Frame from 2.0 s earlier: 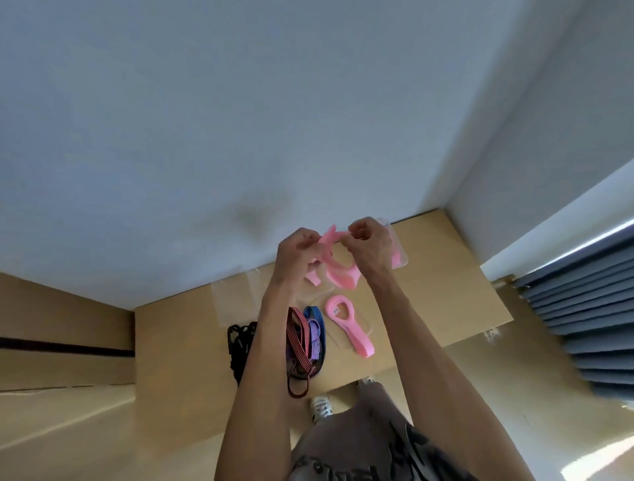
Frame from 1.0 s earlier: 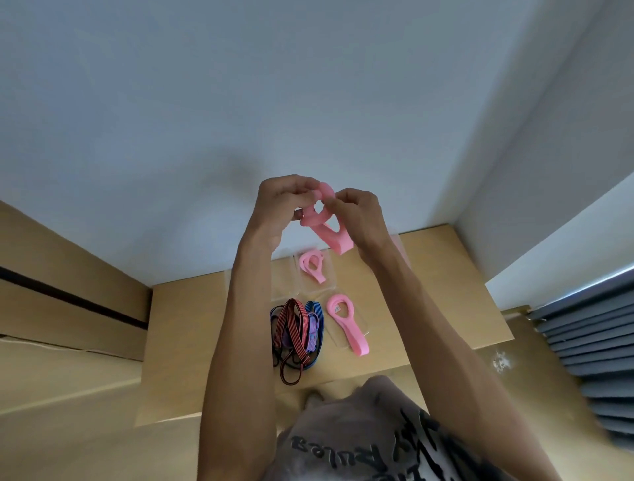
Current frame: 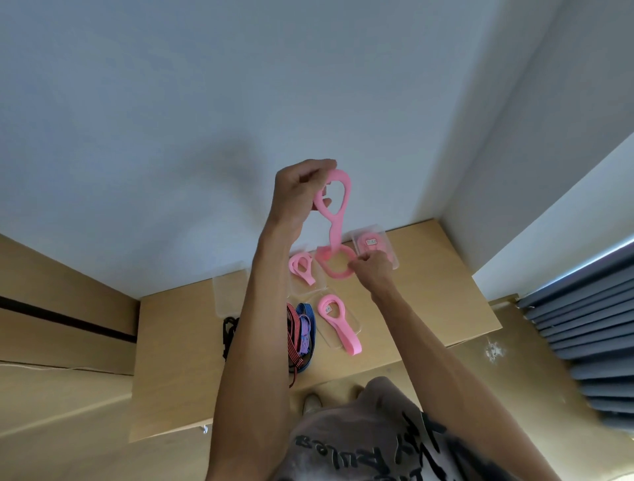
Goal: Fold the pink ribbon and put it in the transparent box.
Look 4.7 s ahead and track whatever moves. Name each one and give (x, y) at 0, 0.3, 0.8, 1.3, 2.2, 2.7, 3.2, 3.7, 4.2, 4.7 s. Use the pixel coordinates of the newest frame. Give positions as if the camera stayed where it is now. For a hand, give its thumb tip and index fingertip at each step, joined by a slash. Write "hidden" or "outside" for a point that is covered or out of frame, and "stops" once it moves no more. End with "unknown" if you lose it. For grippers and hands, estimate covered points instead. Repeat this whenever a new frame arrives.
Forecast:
pink figure-eight band: (335, 228) (335, 227) (330, 250) (332, 257) (333, 254) (324, 240) (323, 239) (330, 234) (333, 258) (331, 259)
left hand: (328, 174)/(336, 168) (327, 184)/(331, 173) (297, 269)/(310, 290) (321, 267)/(328, 272) (326, 231)/(332, 234) (323, 229)/(326, 225) (296, 219)/(299, 211) (316, 231)/(315, 232) (332, 244)/(328, 231) (329, 262)/(327, 250)
right hand: (353, 269)/(355, 270) (333, 229)/(332, 202) (329, 216)/(324, 219) (333, 235)/(326, 241) (341, 232)/(336, 234) (328, 224)/(333, 244) (351, 236)/(339, 243) (355, 225)/(352, 233) (332, 252)/(327, 249) (333, 250)/(329, 259)

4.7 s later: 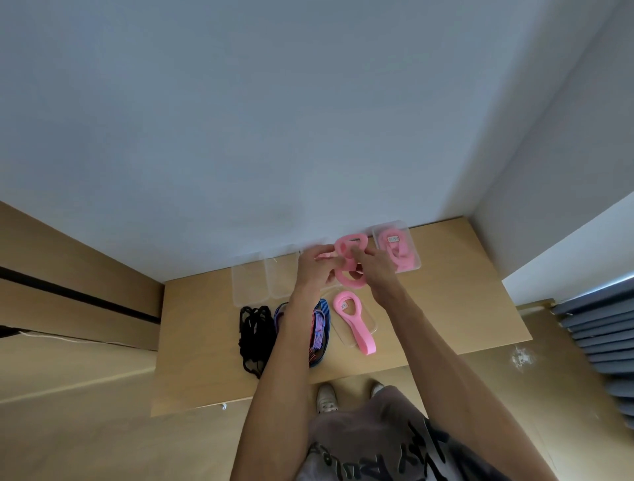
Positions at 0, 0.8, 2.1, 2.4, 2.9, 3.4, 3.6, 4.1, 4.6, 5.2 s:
pink figure-eight band: (350, 260) (321, 261) (319, 266) stops
pink figure-eight band: (355, 321) (355, 321) (355, 321) (355, 321) (351, 304) (354, 313) (357, 314) (364, 314) (363, 258) (344, 265)
left hand: (346, 264)/(346, 251) (317, 265)/(312, 258) (311, 270)/(313, 266) (318, 281)/(317, 272) (341, 295)/(348, 297) (346, 301)/(343, 300) (342, 298)/(344, 300) (352, 305)/(356, 303) (347, 245)/(348, 249) (332, 252)/(331, 244)
right hand: (352, 251)/(347, 260) (330, 255)/(334, 247) (325, 273)/(327, 260) (324, 278)/(324, 262) (358, 315)/(364, 314) (354, 305)/(358, 313) (356, 304)/(362, 311) (373, 307)/(367, 309) (374, 250)/(367, 248) (357, 234)/(348, 235)

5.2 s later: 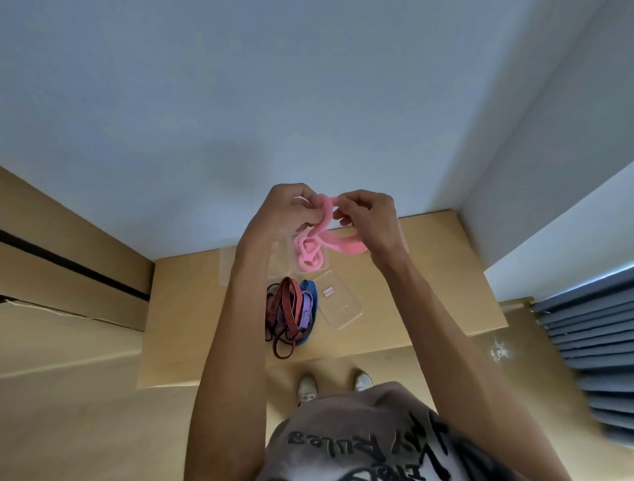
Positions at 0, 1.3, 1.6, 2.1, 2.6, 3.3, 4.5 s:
pink figure-eight band: (329, 228) (299, 201) (299, 201) (311, 202) (310, 214) (327, 223) (338, 218)
left hand: (319, 221)/(319, 213) (289, 189)/(300, 182) (292, 167)/(307, 156) (316, 167)/(330, 158) (314, 247)/(319, 270) (321, 227)/(326, 211) (338, 252)/(351, 248)
right hand: (343, 205)/(335, 206) (319, 202)/(320, 215) (330, 217)/(331, 229) (316, 209)/(320, 184) (316, 194)/(317, 188) (347, 199)/(334, 205) (356, 174)/(353, 167)

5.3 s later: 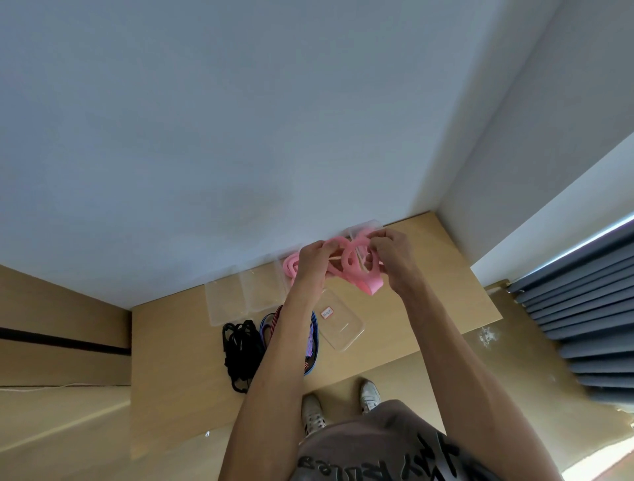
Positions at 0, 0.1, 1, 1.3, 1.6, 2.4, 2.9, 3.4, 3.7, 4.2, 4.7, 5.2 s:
pink figure-eight band: (358, 264) (356, 262) (335, 252) (331, 240) (334, 248) (336, 268) (334, 302) (303, 290) (293, 273) stops
left hand: (340, 246)/(344, 249) (345, 242)/(343, 250) (327, 246)/(326, 234) (312, 240)/(311, 220) (298, 259)/(306, 236) (336, 278)/(337, 272) (328, 298)/(327, 296) (298, 291)/(298, 286) (290, 266)/(288, 264) (294, 265)/(292, 260) (289, 271)/(287, 255) (299, 279)/(295, 264)
right hand: (376, 252)/(365, 245) (374, 250)/(367, 242) (341, 230)/(343, 247) (358, 237)/(343, 245) (368, 250)/(352, 245) (339, 244)/(347, 242) (334, 291)/(342, 279) (307, 285)/(310, 269) (296, 268)/(300, 253) (303, 267)/(304, 255) (305, 271)/(301, 258) (310, 285)/(301, 264)

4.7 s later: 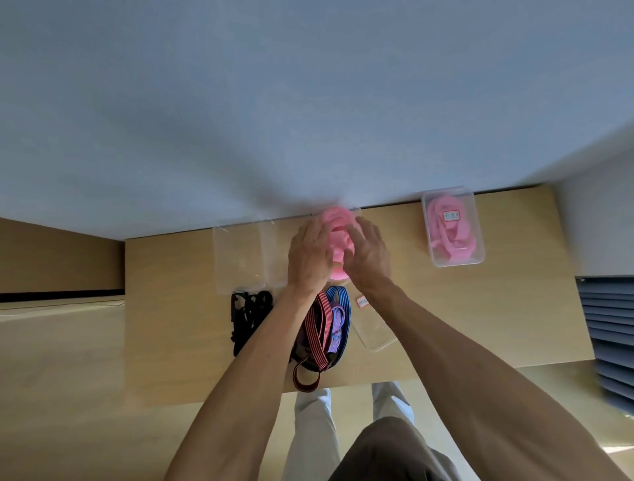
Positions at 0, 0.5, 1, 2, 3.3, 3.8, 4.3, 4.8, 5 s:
pink figure-eight band: (339, 243) (339, 245) (338, 245) (337, 246) (370, 255) (367, 262) (364, 260) stops
transparent box: (339, 243) (339, 243) (339, 243) (339, 243) (374, 258) (369, 264) (366, 261) stops
transparent lid with label: (374, 320) (374, 320) (374, 320) (384, 307) (432, 265) (374, 260) (366, 258) stops
left hand: (328, 247)/(330, 222) (339, 258)/(336, 233) (330, 261)/(333, 231) (371, 336)/(364, 329) (390, 280)/(394, 286) (342, 273)/(348, 282) (344, 267)/(342, 266) (332, 253)/(341, 258) (337, 243)/(345, 234)
right hand: (350, 251)/(347, 230) (352, 265)/(344, 233) (355, 266)/(345, 232) (401, 324)/(408, 313) (463, 295)/(460, 279) (403, 275)/(402, 261) (398, 260)/(394, 251) (396, 258)/(388, 239) (386, 258)/(379, 244)

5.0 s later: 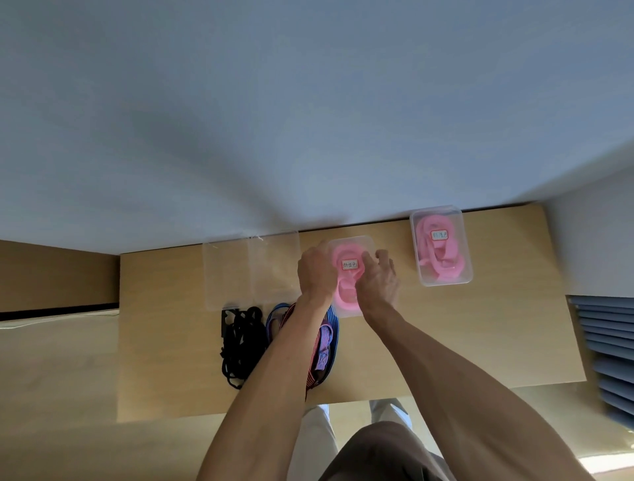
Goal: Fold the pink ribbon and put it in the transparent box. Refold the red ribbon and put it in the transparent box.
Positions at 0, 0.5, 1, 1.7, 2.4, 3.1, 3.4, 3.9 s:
pink figure-eight band: (348, 276) (350, 276) (351, 276) (350, 272) (356, 264) (395, 255) (399, 256) (394, 261)
transparent box: (350, 277) (351, 277) (352, 277) (352, 274) (356, 264) (396, 255) (403, 256) (398, 260)
transparent lid with label: (351, 274) (351, 274) (352, 274) (352, 271) (356, 261) (396, 252) stops
red striped strap: (287, 319) (287, 319) (287, 319) (287, 319) (287, 319) (287, 319) (287, 319) (293, 346)
left hand: (324, 262)/(333, 252) (331, 291)/(327, 293) (333, 316)/(337, 321) (314, 262)/(325, 264) (336, 267)/(335, 279) (385, 260)/(380, 255) (342, 283)/(345, 277) (277, 344)/(282, 344)
right hand: (373, 277)/(366, 262) (389, 295)/(387, 279) (385, 315)/(382, 303) (379, 254)/(371, 249) (389, 285)/(383, 265) (428, 282)/(425, 261) (403, 301)/(393, 280) (313, 353)/(312, 341)

